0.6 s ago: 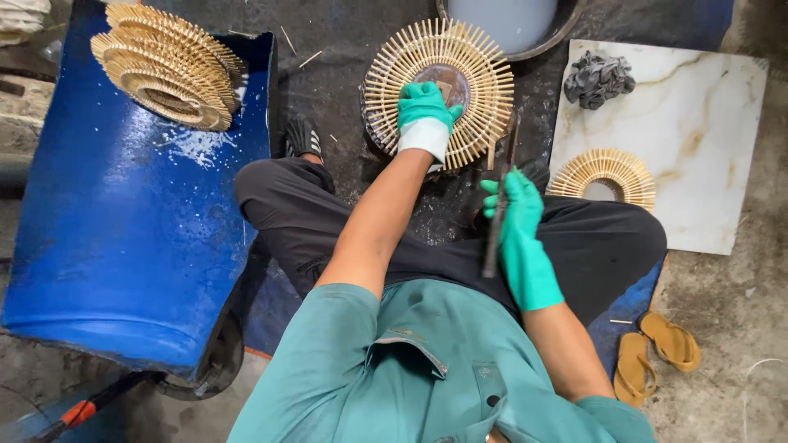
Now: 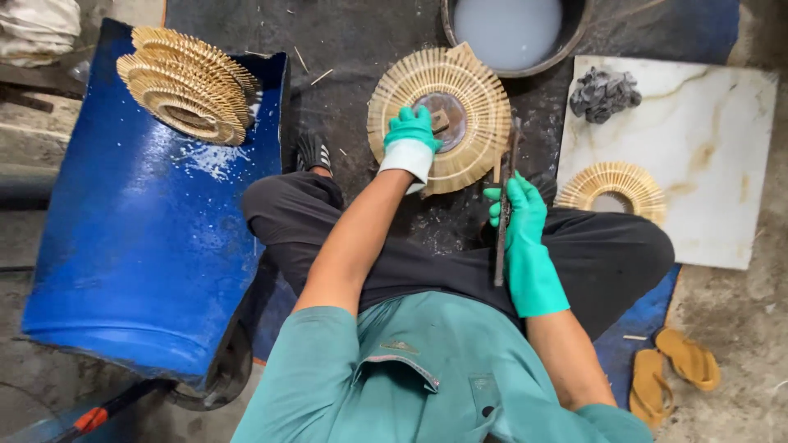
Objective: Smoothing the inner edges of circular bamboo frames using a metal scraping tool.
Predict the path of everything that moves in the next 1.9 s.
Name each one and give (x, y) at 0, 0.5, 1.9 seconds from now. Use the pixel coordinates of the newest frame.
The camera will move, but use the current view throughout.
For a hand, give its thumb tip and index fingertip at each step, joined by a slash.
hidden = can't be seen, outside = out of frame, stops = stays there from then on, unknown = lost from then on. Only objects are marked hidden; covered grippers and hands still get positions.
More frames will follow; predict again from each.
long metal scraping tool: (506, 203) (525, 191) (548, 80)
left hand: (442, 147)/(421, 110) (432, 158)/(412, 106) (379, 146)/(377, 131)
right hand: (513, 182)/(512, 173) (526, 172)/(523, 160) (510, 84)/(534, 54)

